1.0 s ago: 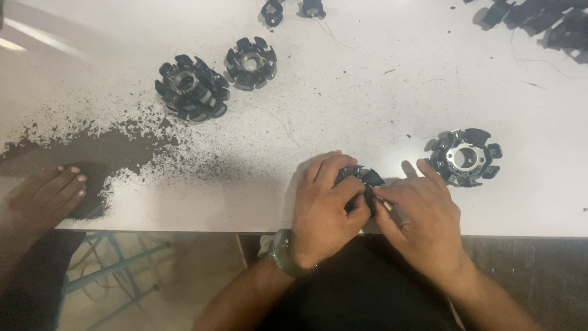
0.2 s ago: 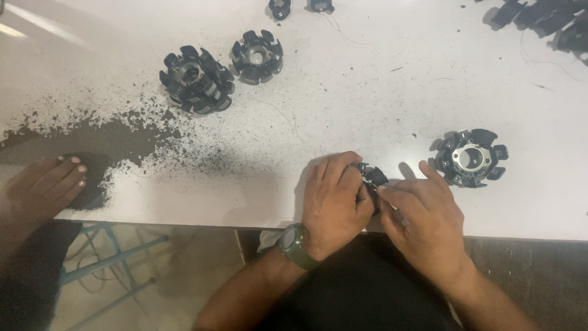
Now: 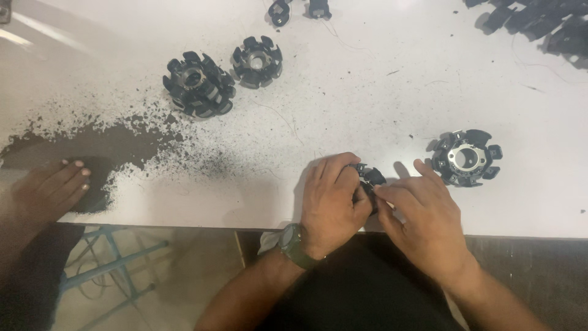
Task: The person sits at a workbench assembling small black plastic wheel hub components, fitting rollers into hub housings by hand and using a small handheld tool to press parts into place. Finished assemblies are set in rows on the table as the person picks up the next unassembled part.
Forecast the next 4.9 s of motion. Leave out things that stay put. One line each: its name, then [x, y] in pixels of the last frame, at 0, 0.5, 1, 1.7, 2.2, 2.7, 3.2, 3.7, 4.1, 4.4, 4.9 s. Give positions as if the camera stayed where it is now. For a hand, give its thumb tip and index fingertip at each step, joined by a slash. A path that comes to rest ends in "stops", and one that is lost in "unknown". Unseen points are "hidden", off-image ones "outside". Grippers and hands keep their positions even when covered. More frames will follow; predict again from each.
black toothed hub with metal center: [358, 188] [361, 188] [368, 190] [361, 194] [368, 199] [459, 159] [463, 159] [473, 159] stops
black toothed hub with metal center: [256, 63] [256, 63] [256, 63] [256, 63] [256, 63] [261, 63] [290, 118] [356, 195] [358, 196] stops
small thin hand tool: [384, 200] [391, 193] [388, 199] [380, 207] [385, 199] [482, 157] [480, 160] [400, 192] [394, 193] [391, 196] [391, 211]
left hand: [359, 188]/[356, 183] [352, 177]/[352, 166] [354, 179]/[353, 169] [347, 195]/[348, 181] [345, 201]/[345, 186] [258, 83]/[281, 23] [304, 143]/[297, 70] [374, 232]/[347, 177] [354, 180]/[348, 176] [364, 210]/[357, 193] [362, 197]/[358, 187]
right hand: [381, 201]/[381, 192] [381, 190]/[390, 181] [375, 197]/[382, 187] [371, 201]/[373, 191] [380, 198]/[379, 188] [469, 152]/[482, 149] [471, 158]/[484, 153] [393, 194]/[402, 182] [381, 192]/[387, 179] [383, 193]/[389, 181] [385, 210]/[388, 198]

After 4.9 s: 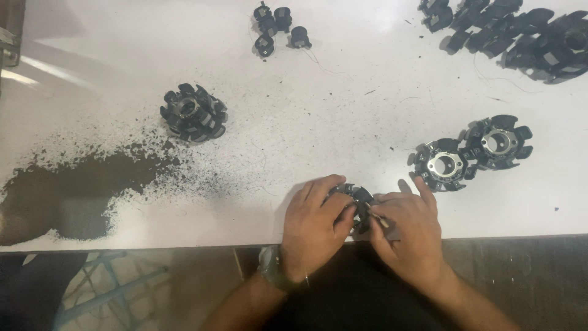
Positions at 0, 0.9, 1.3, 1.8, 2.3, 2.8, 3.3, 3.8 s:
black toothed hub with metal center: [349, 209] [351, 208] [351, 209] [349, 210] [352, 211] [354, 211] [356, 212] [417, 183]
small thin hand tool: [380, 220] [381, 223] [380, 220] [388, 215] [386, 205] [377, 214] [376, 217] [443, 179]
left hand: [352, 208]/[347, 199] [353, 207]/[351, 200] [353, 205]/[350, 200] [346, 203]/[340, 185] [348, 214]/[353, 201] [346, 204]/[344, 192] [344, 209]/[342, 202] [228, 116]/[149, 81]
right hand: [375, 219]/[376, 208] [371, 220]/[373, 206] [374, 220]/[374, 207] [379, 213]/[382, 202] [375, 201]/[380, 191] [369, 215]/[371, 202] [366, 213]/[368, 204] [431, 177]/[440, 174]

